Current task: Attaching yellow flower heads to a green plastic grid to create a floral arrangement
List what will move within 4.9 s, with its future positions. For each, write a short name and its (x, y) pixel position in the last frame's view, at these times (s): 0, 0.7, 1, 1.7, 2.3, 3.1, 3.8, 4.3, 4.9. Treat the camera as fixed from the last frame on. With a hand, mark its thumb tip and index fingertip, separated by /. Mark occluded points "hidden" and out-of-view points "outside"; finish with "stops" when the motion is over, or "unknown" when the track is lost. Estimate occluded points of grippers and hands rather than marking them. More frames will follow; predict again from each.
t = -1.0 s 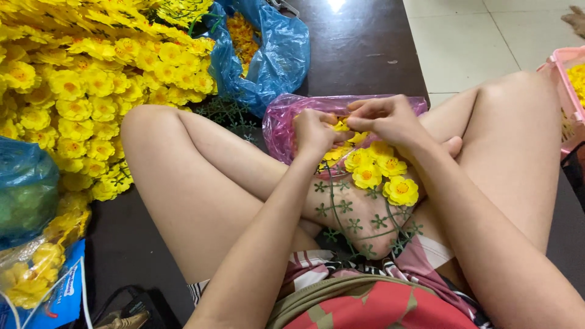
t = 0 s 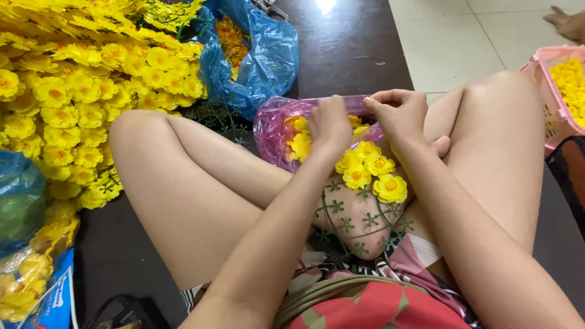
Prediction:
yellow fabric flower petal piece: hidden hidden hidden hidden (324, 134) (326, 124) (327, 127) (329, 122) (318, 114)
left hand: (341, 117)/(345, 113) (308, 122)/(295, 118) (313, 124)/(298, 120) (322, 121)/(307, 119) (324, 147)/(326, 131) (330, 119)/(317, 115) (327, 115)/(316, 115) (332, 121)/(337, 113) (316, 112)/(318, 110)
right hand: (365, 102)/(370, 99) (344, 127)/(348, 127) (339, 123)/(341, 120) (327, 126)/(329, 120) (340, 118)/(345, 114) (328, 131)/(329, 123) (330, 129)/(333, 126) (342, 113)/(340, 116) (339, 114)/(336, 113)

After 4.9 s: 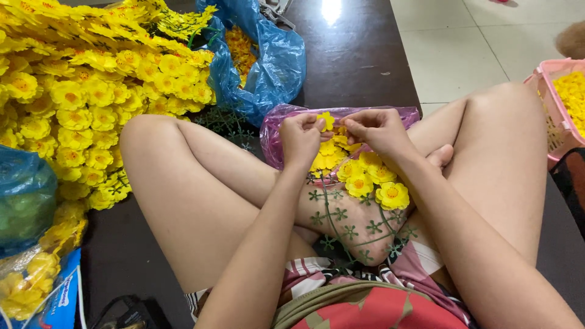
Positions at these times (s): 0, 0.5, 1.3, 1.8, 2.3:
yellow fabric flower petal piece: (325, 121) (335, 123) stops
left hand: (324, 118)/(325, 117) (338, 125)/(342, 123) (333, 117)/(335, 121) (329, 121)/(331, 118) (331, 119)/(331, 112)
right hand: (346, 121)/(343, 120) (334, 125)/(339, 124) (350, 125)/(339, 127) (351, 118)/(346, 113) (334, 129)/(338, 124)

